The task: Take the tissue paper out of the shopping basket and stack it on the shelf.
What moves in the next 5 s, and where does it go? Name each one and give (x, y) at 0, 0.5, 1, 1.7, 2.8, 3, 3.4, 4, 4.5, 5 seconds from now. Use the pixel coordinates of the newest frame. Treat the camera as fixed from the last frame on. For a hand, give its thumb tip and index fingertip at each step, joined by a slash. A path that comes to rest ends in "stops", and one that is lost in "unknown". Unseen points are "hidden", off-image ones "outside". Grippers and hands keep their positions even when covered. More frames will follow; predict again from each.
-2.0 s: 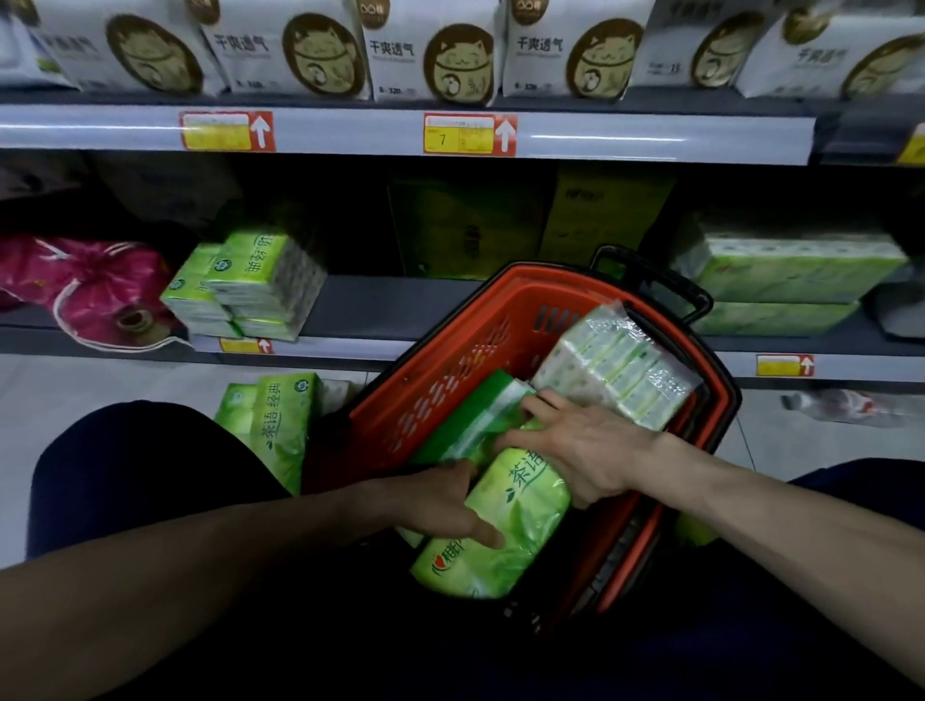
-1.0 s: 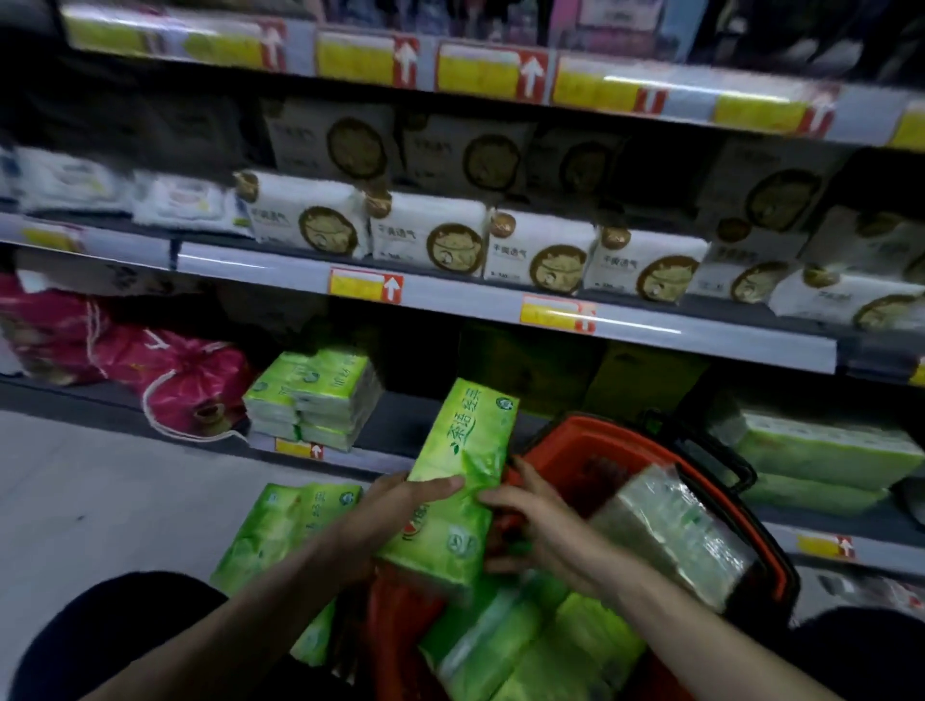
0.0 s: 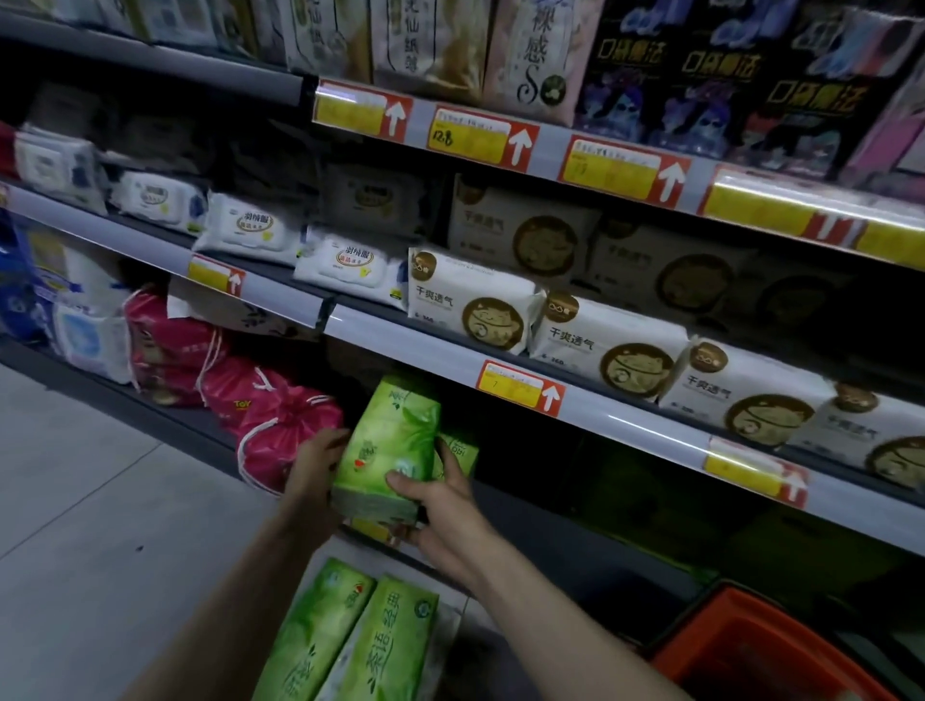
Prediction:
small green tissue pack: (387, 449) (360, 431) (373, 440) stops
small green tissue pack: (387, 645) (387, 645) (387, 645) (387, 645) (387, 645) (387, 645) outside (358, 592) (344, 561) (449, 477)
left hand: (353, 437)/(377, 452) (308, 425)/(314, 453) (340, 448)/(333, 460) (366, 449)/(357, 462) (386, 657)/(358, 655) unknown
right hand: (381, 487)/(423, 439) (334, 438)/(386, 423) (347, 477)/(345, 482) (414, 501)/(429, 506) (424, 623)/(435, 628) (416, 667)/(425, 661) outside/(402, 690) (397, 614)/(393, 561) (386, 596)/(402, 520) (455, 524)/(449, 506)

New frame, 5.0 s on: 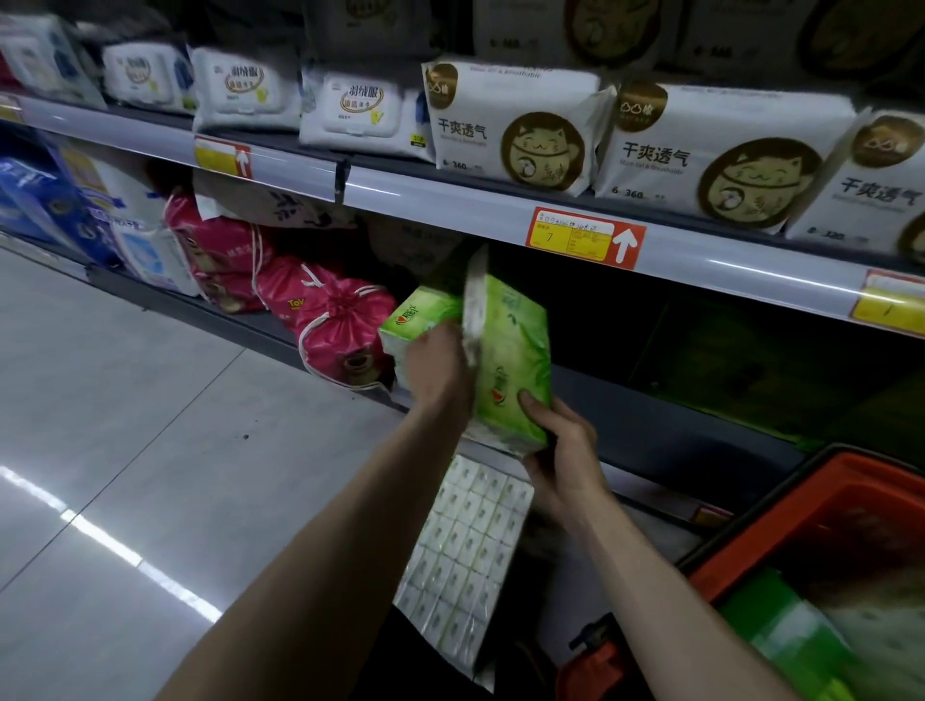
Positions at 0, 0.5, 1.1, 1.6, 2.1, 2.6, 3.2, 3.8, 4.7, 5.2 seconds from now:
small green tissue pack: (504, 356) (495, 345) (495, 318) (488, 319) (479, 319) stops
large green tissue pack: (783, 633) (783, 633) (783, 633) (783, 633) (783, 633) (783, 633) (783, 633) outside outside outside
left hand: (459, 325)/(466, 336) (454, 330)/(462, 368) (458, 340)/(457, 338) (444, 352)/(442, 351) (468, 363)/(467, 368) (847, 491)/(829, 448) outside/(724, 636) outside/(701, 602) outside/(861, 606) outside
right hand: (514, 403)/(508, 386) (465, 395)/(510, 344) (496, 354)/(534, 319) (494, 387)/(532, 344) (556, 442)/(568, 404) outside outside outside/(756, 617) outside/(848, 577) outside

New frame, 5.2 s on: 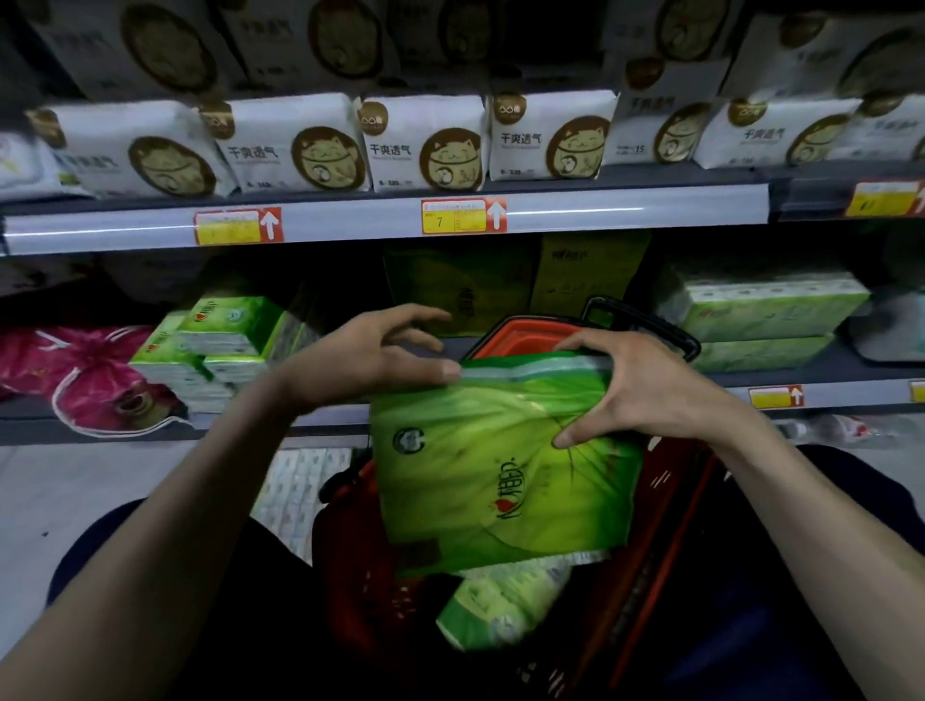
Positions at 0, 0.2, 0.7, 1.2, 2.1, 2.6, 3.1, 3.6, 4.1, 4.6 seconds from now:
large green tissue pack: (503, 463) (523, 438) (491, 405) (448, 381) (353, 389) (330, 350) (363, 335) (329, 328) (299, 340) (338, 342)
left hand: (459, 377)/(453, 317) (411, 421)/(436, 309) (431, 327)/(424, 316) (378, 299)/(378, 299) (244, 298)/(280, 327) (233, 278)/(253, 319) (332, 315)/(354, 340) (294, 271)/(281, 287) (330, 289)/(291, 276) (345, 288)/(320, 307)
right hand: (556, 447)/(547, 356) (590, 417)/(584, 348) (639, 297)/(605, 316) (558, 348)/(558, 316) (470, 323)/(454, 352) (432, 331)/(407, 348) (430, 289)/(437, 307) (412, 319)/(415, 359) (318, 403)/(371, 333) (351, 360)/(370, 365)

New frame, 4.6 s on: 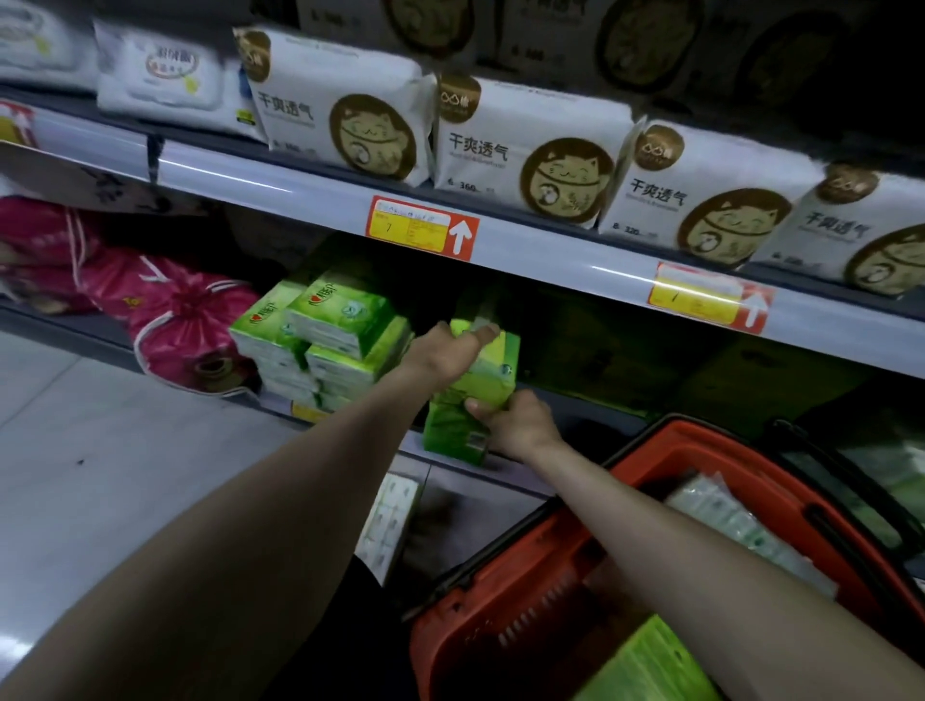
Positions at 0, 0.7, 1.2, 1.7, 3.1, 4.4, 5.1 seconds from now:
large green tissue pack: hidden hidden hidden outside outside hidden (784, 501)
left hand: (496, 322)/(447, 328) (491, 336)/(459, 335) (503, 365)/(463, 361) outside outside outside (639, 433)/(625, 448)
right hand: (467, 401)/(481, 410) (467, 377)/(481, 394) (532, 399)/(540, 396) outside/(918, 556) outside unknown

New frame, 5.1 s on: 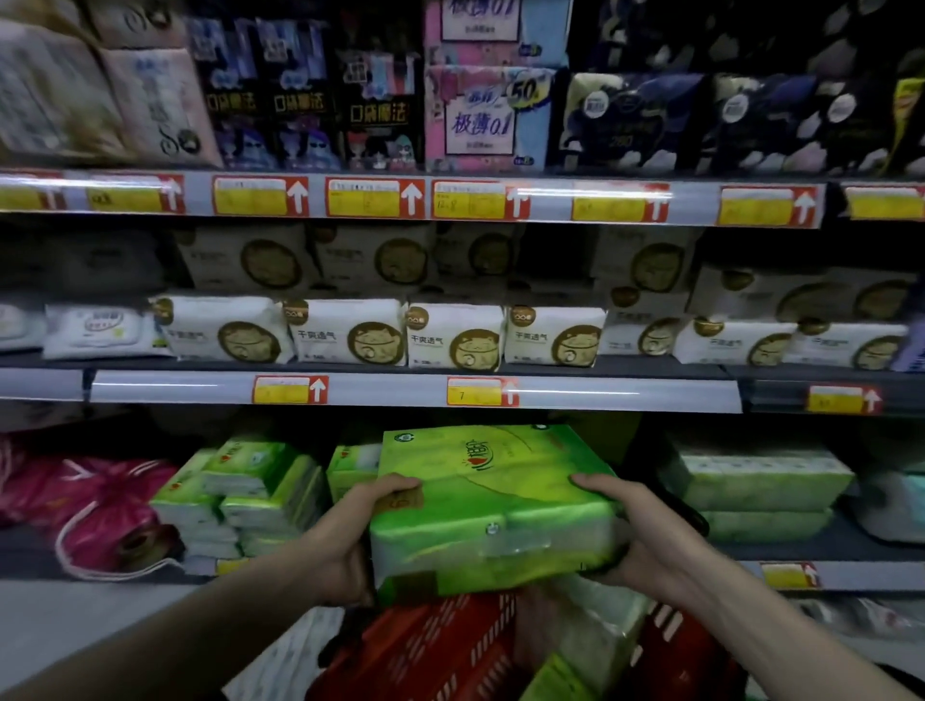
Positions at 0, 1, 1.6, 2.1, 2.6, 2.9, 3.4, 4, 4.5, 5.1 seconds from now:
large green tissue pack: (494, 503) (474, 451) (479, 480) (475, 478) (475, 477) (477, 478) (467, 476) stops
white and green pocket tissue multipack: (585, 622) (585, 622) (585, 622) (585, 622) (585, 622) (585, 622) (585, 622) (566, 585) (595, 563) (702, 545)
left hand: (426, 488)/(437, 503) (395, 416)/(412, 442) (424, 459)/(430, 455) (440, 448)/(430, 457) (430, 455)/(429, 449) (439, 452)/(439, 452) (546, 524)/(540, 496) (546, 555)/(544, 549) (556, 570)/(565, 544) (577, 515)/(572, 515)
right hand: (569, 481)/(563, 483) (522, 429)/(529, 466) (529, 439)/(549, 475) (526, 449)/(548, 472) (527, 450)/(551, 479) (536, 465)/(557, 479) (605, 585)/(603, 549) (577, 637)/(589, 529) (613, 586)/(624, 479) (784, 536)/(767, 533)

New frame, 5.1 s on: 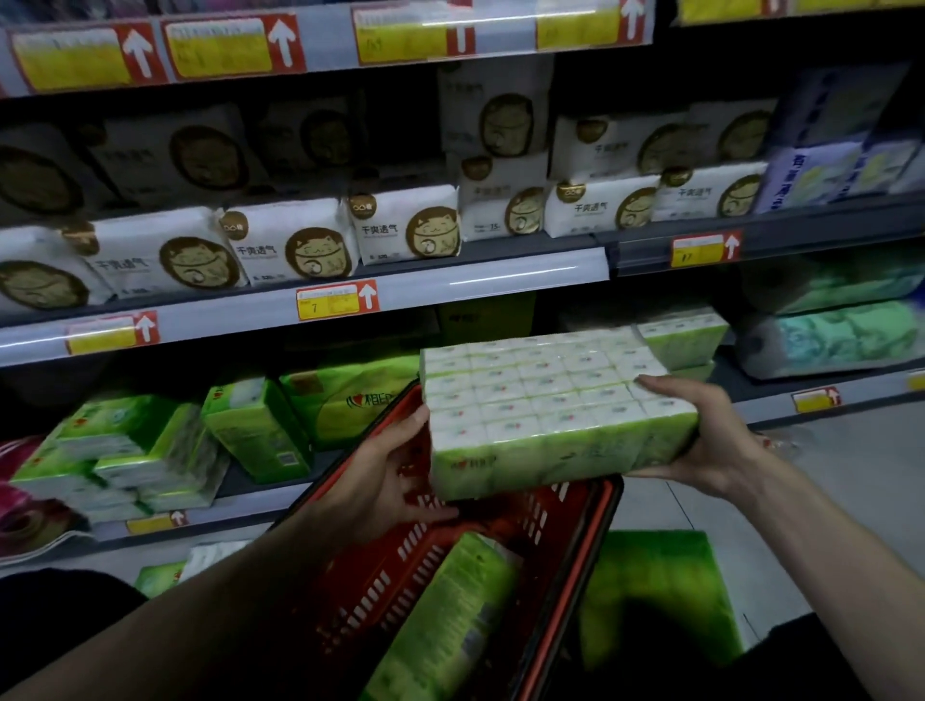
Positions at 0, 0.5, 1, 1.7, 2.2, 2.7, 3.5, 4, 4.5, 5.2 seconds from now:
white and green pocket tissue multipack: (556, 412) (584, 422) (731, 391) (685, 349) (643, 340) (644, 341) (654, 336) stops
long light green tissue pack: (445, 619) (445, 619) (445, 619) (445, 619) (445, 619) (445, 619) (445, 619) (445, 619) (445, 619) (450, 644)
left hand: (431, 407)/(443, 409) (509, 403)/(526, 428) (677, 356)/(704, 397) (629, 337)/(646, 360) (574, 333)/(594, 339) (569, 348)/(567, 356) (451, 438)/(467, 422) (401, 538)/(405, 500) (411, 666)/(394, 641) outside/(424, 589)
right hand: (634, 389)/(623, 390) (680, 374)/(664, 397) (789, 358)/(743, 374) (671, 323)/(700, 362) (636, 313)/(645, 355) (647, 330)/(641, 342) (553, 343)/(536, 356) (432, 539)/(426, 519) (485, 587)/(418, 536) (486, 618)/(431, 561)

